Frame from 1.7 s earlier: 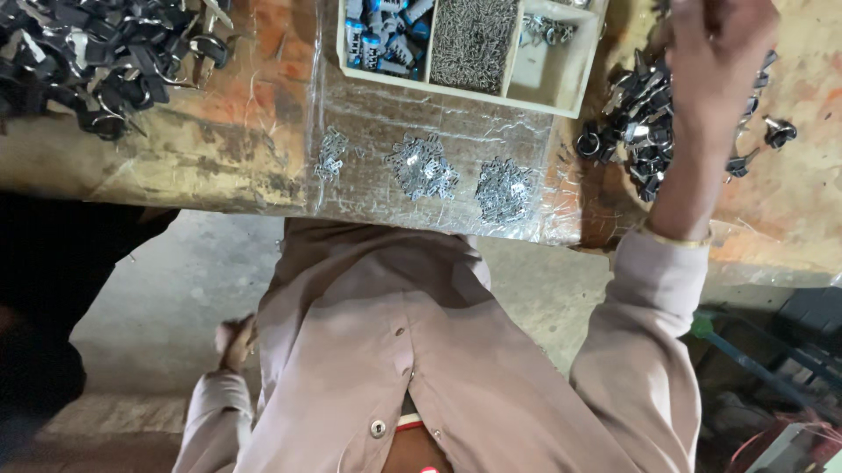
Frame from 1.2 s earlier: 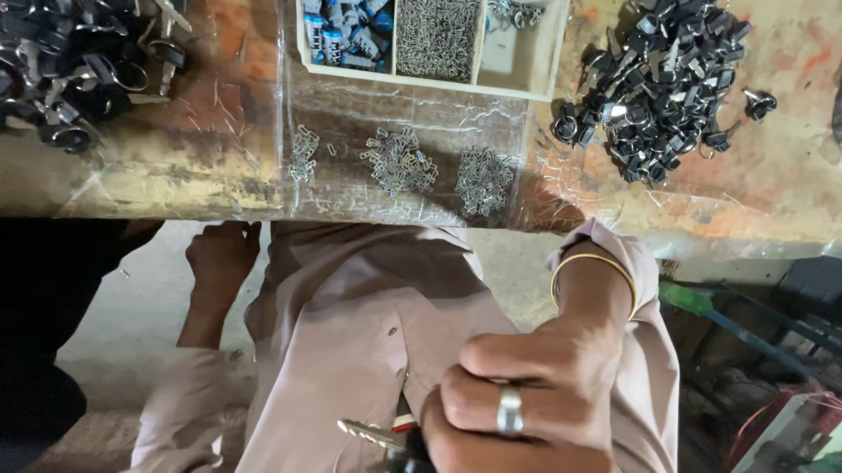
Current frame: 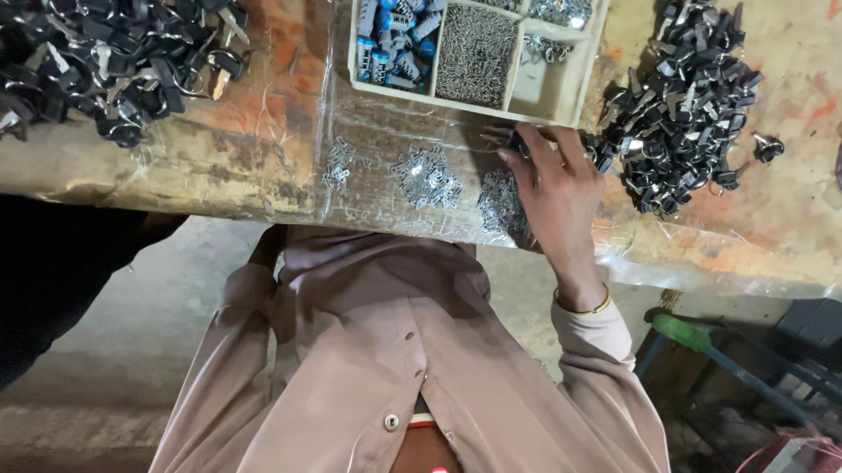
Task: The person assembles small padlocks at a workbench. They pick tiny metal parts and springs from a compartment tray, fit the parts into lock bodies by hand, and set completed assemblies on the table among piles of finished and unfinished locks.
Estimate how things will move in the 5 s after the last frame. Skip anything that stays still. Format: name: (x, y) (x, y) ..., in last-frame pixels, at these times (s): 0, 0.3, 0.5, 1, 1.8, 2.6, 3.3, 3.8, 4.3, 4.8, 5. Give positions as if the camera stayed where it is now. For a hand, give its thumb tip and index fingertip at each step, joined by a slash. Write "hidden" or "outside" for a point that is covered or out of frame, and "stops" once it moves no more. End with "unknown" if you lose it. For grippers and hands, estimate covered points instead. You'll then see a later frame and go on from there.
blue-capped metal lock cylinder: hidden hidden hidden hidden hidden (384, 27) (460, 46) (464, 47) (462, 55) (468, 39) (469, 38)
left hand: (298, 246)/(293, 244) (298, 246)/(292, 245) (296, 247)/(290, 245) (286, 241)/(279, 236) (440, 216)/(479, 184) (409, 65)/(402, 55) (462, 64)/(472, 20) (461, 61)/(469, 29) (464, 68)/(458, 43) (460, 58)/(467, 22) (461, 57)/(464, 19)
right hand: (510, 152)/(526, 129) (513, 122)/(522, 101) (492, 81)/(498, 51) (470, 71)/(477, 50) (466, 67)/(472, 48) (483, 62)/(490, 40) (494, 50)/(498, 33) (494, 50)/(492, 37) (480, 61)/(475, 43) (486, 58)/(491, 34) (482, 68)/(494, 48)

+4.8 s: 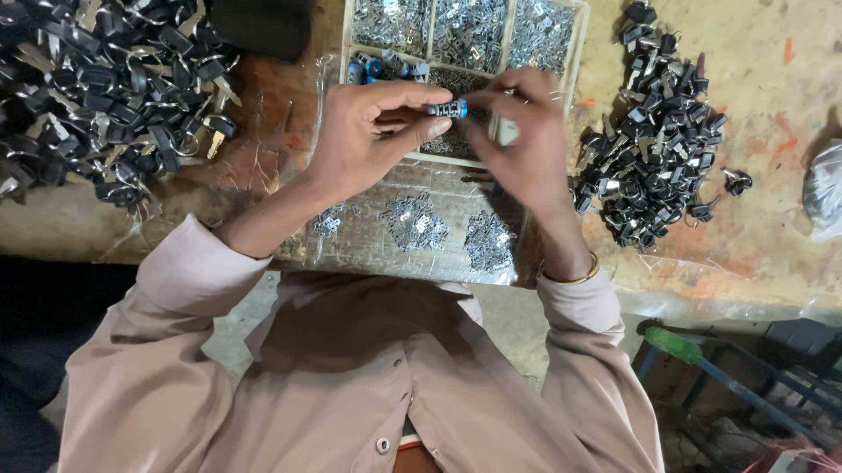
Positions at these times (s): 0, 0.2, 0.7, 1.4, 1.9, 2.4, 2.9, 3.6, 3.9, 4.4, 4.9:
right hand: (467, 119)/(470, 100) (463, 127)/(473, 111) (482, 102)/(485, 86) (477, 111)/(477, 98) (463, 128)/(462, 105) (465, 117)/(470, 104) (465, 120)/(465, 107) (465, 117)/(462, 101) (474, 116)/(475, 107) (464, 118)/(462, 105) (463, 123)/(458, 107)

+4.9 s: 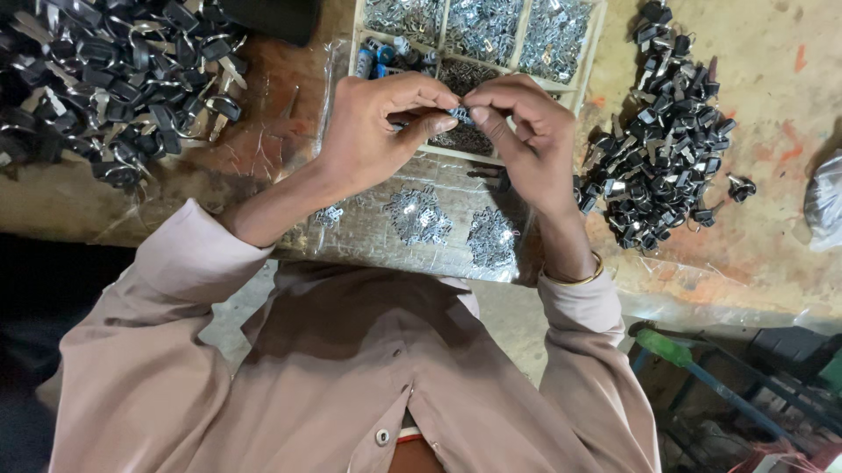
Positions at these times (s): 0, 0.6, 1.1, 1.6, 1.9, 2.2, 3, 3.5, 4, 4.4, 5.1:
blue-capped metal lock cylinder: (460, 114) (460, 115) (465, 115) (460, 114) (464, 112) (463, 111) (344, 206) (391, 266) (400, 264) (399, 267) (409, 265)
left hand: (448, 118)/(452, 98) (448, 118)/(452, 101) (446, 120)/(451, 100) (446, 119)/(449, 104) (447, 119)/(447, 102) (446, 116)/(447, 99) (334, 215)/(321, 195) (381, 277)/(381, 256) (392, 278)/(391, 260) (390, 279)/(390, 264) (400, 279)/(400, 259)
right hand: (475, 116)/(470, 99) (474, 120)/(470, 104) (486, 115)/(481, 100) (477, 124)/(473, 103) (494, 99)/(493, 84) (509, 174)/(509, 163) (354, 267)/(369, 211) (424, 278)/(426, 269) (414, 274)/(430, 253) (406, 279)/(409, 265) (425, 274)/(430, 267)

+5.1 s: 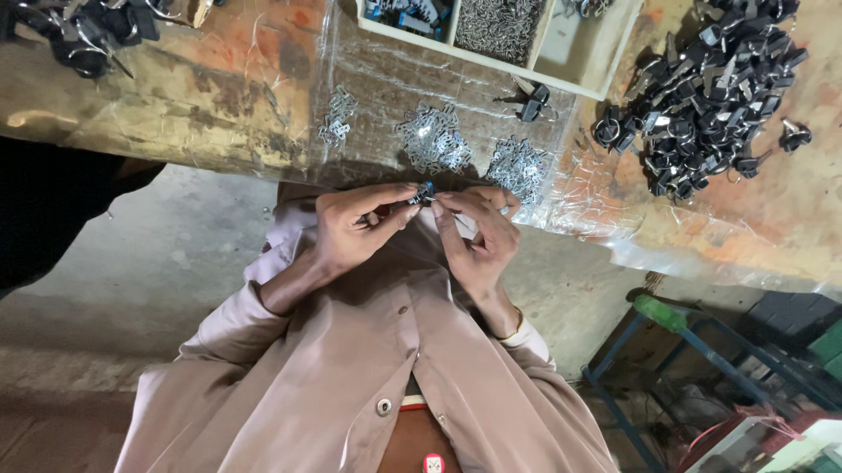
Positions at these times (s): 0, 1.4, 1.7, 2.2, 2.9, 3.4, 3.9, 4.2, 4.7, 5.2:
blue-capped metal lock cylinder: (421, 194) (429, 200) (432, 199) (432, 204) (415, 192) (362, 184) (373, 183) (412, 194) (419, 193) (433, 209)
left hand: (409, 210)/(411, 187) (418, 214)/(418, 192) (416, 214)/(418, 191) (419, 215)/(420, 199) (404, 208)/(403, 186) (357, 202)/(349, 183) (364, 203)/(356, 183) (402, 209)/(399, 188) (399, 211)/(407, 194) (419, 224)/(420, 208)
right hand: (438, 204)/(445, 196) (455, 223)/(460, 215) (444, 216)/(455, 199) (456, 215)/(463, 197) (425, 206)/(436, 199) (394, 193)/(388, 170) (396, 216)/(394, 205) (433, 207)/(434, 195) (421, 213)/(434, 188) (469, 217)/(477, 205)

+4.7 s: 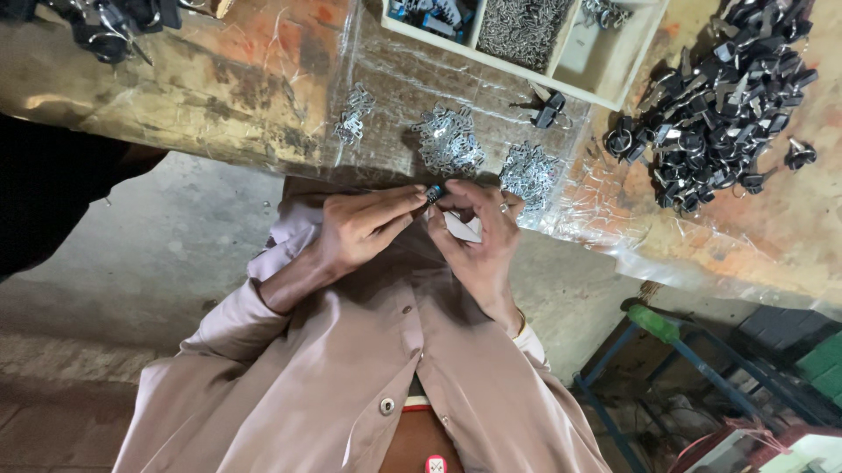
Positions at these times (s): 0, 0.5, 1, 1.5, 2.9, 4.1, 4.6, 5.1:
black-headed keys on a ring: (546, 108) (546, 108) (546, 108) (546, 108) (559, 118) hidden hidden hidden
blue-capped metal lock cylinder: (432, 194) (445, 211) (436, 198) (435, 195) (445, 208) hidden hidden hidden
left hand: (410, 212)/(420, 195) (430, 225)/(432, 209) (421, 210)/(422, 191) (421, 210)/(422, 188) (435, 213)/(441, 198) (448, 211)/(443, 194) (442, 210)/(448, 193) (455, 0)/outside
right hand: (433, 214)/(448, 190) (479, 220)/(489, 208) (472, 224)/(496, 198) (464, 224)/(472, 219) (546, 129)/(573, 119) outside (630, 168)/(644, 147) (642, 179)/(660, 169)

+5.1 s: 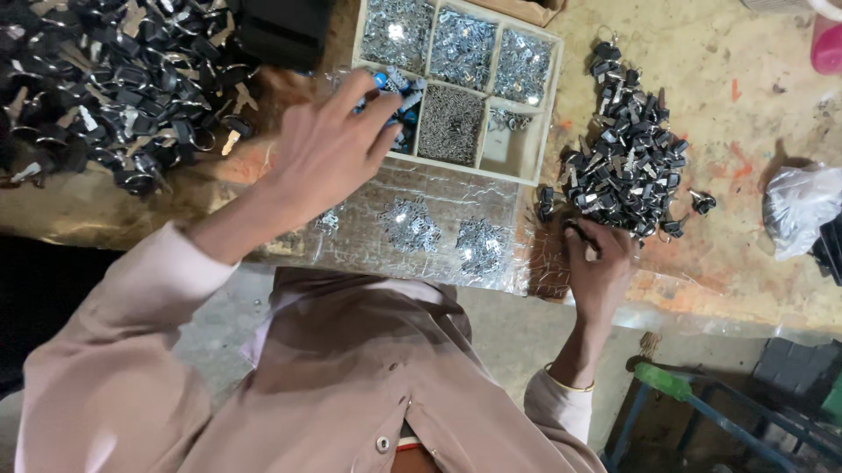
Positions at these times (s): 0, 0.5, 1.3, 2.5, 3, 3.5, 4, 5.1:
black-headed keys on a ring: (580, 235) (562, 228) (480, 190) (476, 184) (476, 184) (476, 184) (476, 184) hidden
blue-capped metal lock cylinder: hidden hidden (414, 105) (445, 122) (440, 122) (444, 122) (443, 123) (435, 126)
left hand: (393, 129)/(388, 107) (405, 113)/(389, 103) (413, 118)/(395, 106) (437, 131)/(440, 108) stops
right hand: (573, 235)/(584, 226) (541, 223)/(550, 227) (477, 199)/(488, 184) (462, 127)/(463, 114) (458, 125)/(457, 112) (463, 120)/(464, 108) (467, 124)/(463, 110) (453, 133)/(450, 117)

